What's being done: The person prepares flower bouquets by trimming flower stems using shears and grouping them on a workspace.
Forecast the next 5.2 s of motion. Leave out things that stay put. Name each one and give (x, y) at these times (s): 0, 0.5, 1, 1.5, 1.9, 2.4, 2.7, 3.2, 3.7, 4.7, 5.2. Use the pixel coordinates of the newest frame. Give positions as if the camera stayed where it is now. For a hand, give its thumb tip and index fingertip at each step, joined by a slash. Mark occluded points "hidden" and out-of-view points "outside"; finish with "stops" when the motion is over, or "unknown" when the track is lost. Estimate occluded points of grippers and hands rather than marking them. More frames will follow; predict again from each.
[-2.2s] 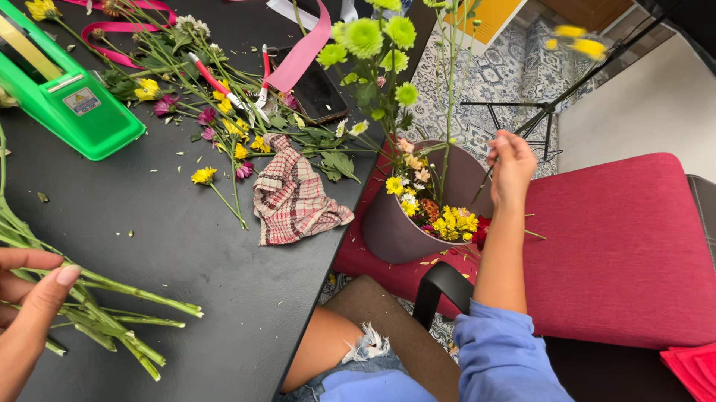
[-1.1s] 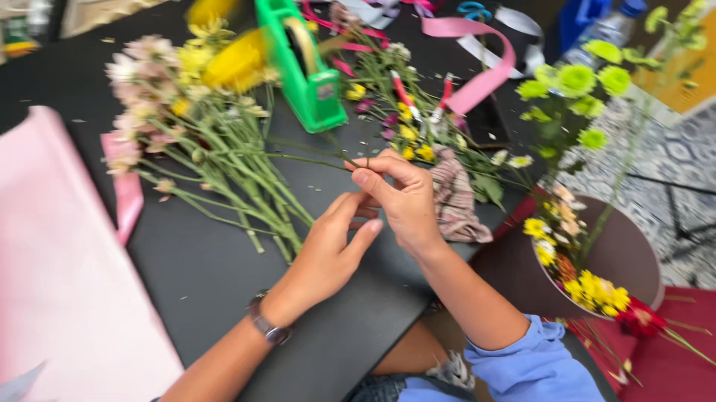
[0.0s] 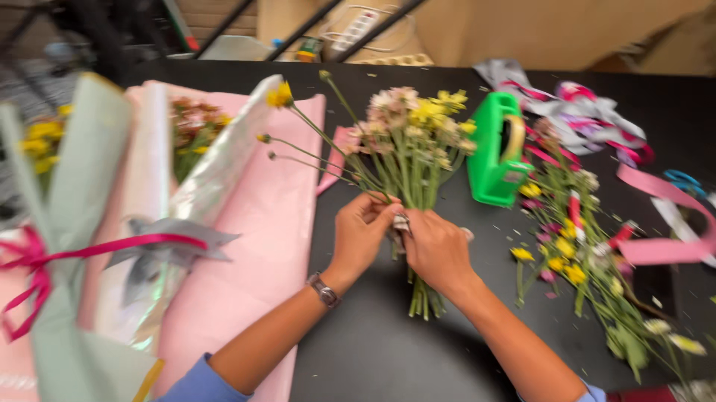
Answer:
thin stem with small yellow flowers and buds: (352, 179) (345, 182) (354, 183) (317, 151) (285, 139) (344, 147) (348, 145) (349, 144) (360, 121) (343, 129) (407, 130)
red and beige checked cloth: (403, 223) (399, 237) (398, 247) (400, 247) (412, 253) (524, 246) stops
red-handled shears: (593, 237) (593, 237) (593, 237) (593, 237) (593, 237) (593, 237) (590, 231) (624, 199) (469, 241) (423, 262) (469, 226)
left hand: (398, 206)/(397, 199) (378, 214)/(390, 215) (384, 220)/(394, 222) (366, 195)/(376, 199) (324, 171)/(335, 175) (347, 194)/(358, 206) (351, 194)/(363, 203) (350, 196)/(363, 207) (379, 203)/(374, 214) (399, 221)/(377, 216) (359, 186)/(358, 194)
right hand: (406, 229)/(407, 221) (395, 231)/(404, 242) (397, 244)/(395, 231) (388, 247)/(398, 241) (407, 241)/(428, 254) (629, 218)/(611, 203) (632, 245)/(611, 233) (653, 194)/(664, 208) (453, 217)/(454, 233) (471, 249)/(385, 250) (444, 266)/(436, 212)

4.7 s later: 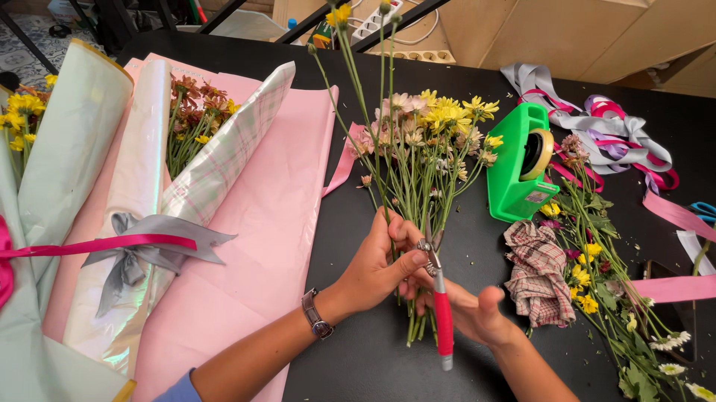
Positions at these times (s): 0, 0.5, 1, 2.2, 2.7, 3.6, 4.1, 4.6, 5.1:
thin stem with small yellow flowers and buds: (368, 140) (441, 146) (449, 177) (367, 159) (407, 180) (431, 174) (489, 162) (557, 132) (584, 168)
red-handled shears: (440, 290) (496, 255) (472, 264) (443, 271) (440, 242) (442, 235) (494, 212) (546, 230) (554, 266)
left hand: (424, 252)/(397, 241) (380, 206)/(376, 212) (404, 221)/(393, 254) (373, 202)/(381, 225) (396, 218)/(408, 236) (403, 227)/(413, 253) (466, 199)/(467, 222) (566, 210)/(541, 204) (590, 266)/(551, 242)
right hand: (503, 291)/(399, 273) (468, 305)/(460, 236) (457, 318)/(458, 234) (431, 298)/(466, 230) (433, 280)/(461, 231) (437, 268)/(473, 229) (480, 243)/(511, 226) (551, 267)/(497, 219) (573, 241)/(509, 224)

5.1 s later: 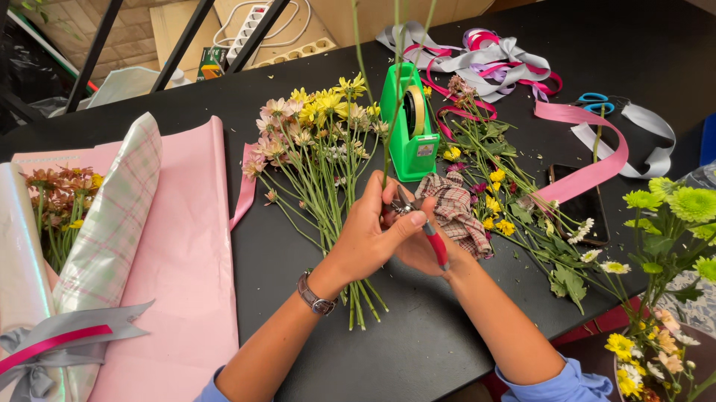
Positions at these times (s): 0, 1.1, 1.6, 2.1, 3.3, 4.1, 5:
thin stem with small yellow flowers and buds: (388, 128) (236, 143) (143, 154) (155, 169) (168, 173) (169, 169) (211, 248)
red-handled shears: (420, 221) (359, 242) (341, 254) (339, 255) (356, 247) (354, 247) (396, 213)
left hand: (425, 215)/(394, 205) (239, 195)/(246, 179) (206, 206)/(218, 194) (212, 207)/(222, 198) (216, 200)/(228, 194) (228, 201)/(235, 198) (334, 252)/(310, 273)
right hand: (429, 190)/(376, 196) (341, 271)/(357, 220) (325, 281)/(342, 235) (325, 284)/(343, 239) (340, 271)/(358, 229) (337, 268)/(361, 247) (374, 231)/(392, 203)

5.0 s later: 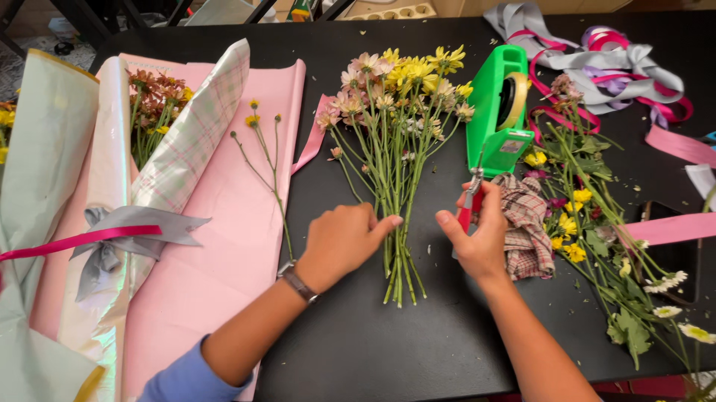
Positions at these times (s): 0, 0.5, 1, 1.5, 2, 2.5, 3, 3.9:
red-handled shears: (470, 201) (463, 199) (461, 200) (454, 208) (426, 215) (420, 213) (424, 213) (489, 198)
thick stem with large yellow flowers: hidden (369, 161) (392, 128) (405, 133) (418, 146) (415, 147) (419, 143) (462, 147)
left hand: (398, 221)/(367, 235) (362, 203)/(350, 223) (353, 188)/(375, 202) (377, 197)/(380, 185) (382, 206)/(381, 194) (381, 204)/(383, 189) (384, 201)/(387, 186) (398, 208)/(402, 196)
right hand: (441, 213)/(468, 189) (433, 217)/(464, 189) (429, 220)/(461, 189) (423, 230)/(459, 193) (406, 234)/(439, 200) (402, 229)/(434, 202) (412, 224)/(442, 211) (451, 213)/(500, 184)

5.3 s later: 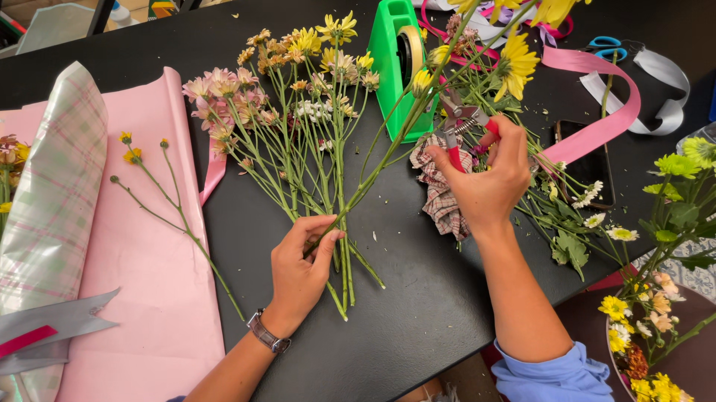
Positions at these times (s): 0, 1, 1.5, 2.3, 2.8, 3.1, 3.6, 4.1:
red-handled shears: (464, 128) (531, 136) (459, 160) (451, 149) (450, 151) (456, 145) (482, 146) (407, 186)
thick stem with large yellow flowers: (392, 151) (387, 139) (385, 132) (395, 141) (395, 142) (399, 142) (381, 128) (274, 115)
left hand: (334, 231)/(336, 220) (313, 227)/(326, 217) (310, 224)/(325, 215) (318, 227)/(331, 218) (322, 229)/(333, 220) (324, 229)/(334, 220) (308, 223)/(319, 213) (268, 206)/(288, 197)
right hand: (433, 143)/(488, 122) (483, 146)/(516, 125) (422, 174)/(449, 148) (450, 174)/(418, 167) (458, 173)/(417, 169) (487, 175)/(411, 174) (512, 188)/(428, 170) (381, 223)/(390, 170)

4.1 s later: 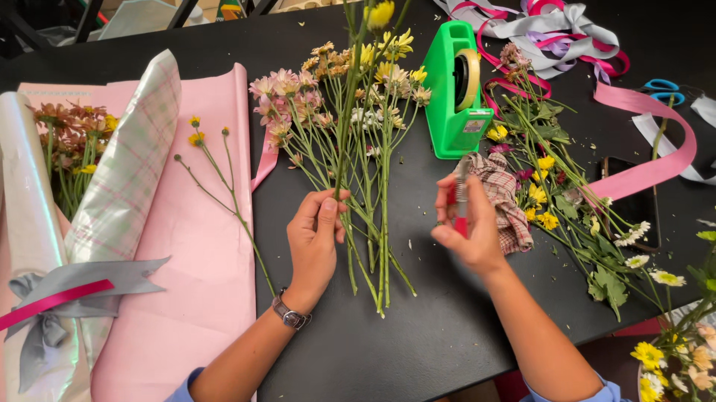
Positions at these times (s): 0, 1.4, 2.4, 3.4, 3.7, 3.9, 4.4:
red-handled shears: (459, 199) (363, 272) (381, 255) (413, 229) (448, 208) (437, 214) (434, 211)
thick stem with large yellow flowers: (347, 117) (220, 129) (205, 136) (241, 140) (239, 211) (229, 208) (224, 200)
left hand: (328, 200)/(346, 194) (234, 173)/(242, 158) (207, 178)/(214, 166) (229, 166)/(246, 161) (236, 259)/(240, 253) (241, 270)/(231, 269) (352, 240)/(332, 247)
right hand: (429, 230)/(442, 183) (352, 290)/(368, 238) (361, 283)/(381, 240) (383, 256)/(407, 217) (417, 231)/(438, 199) (408, 236)/(432, 203) (408, 234)/(430, 199)

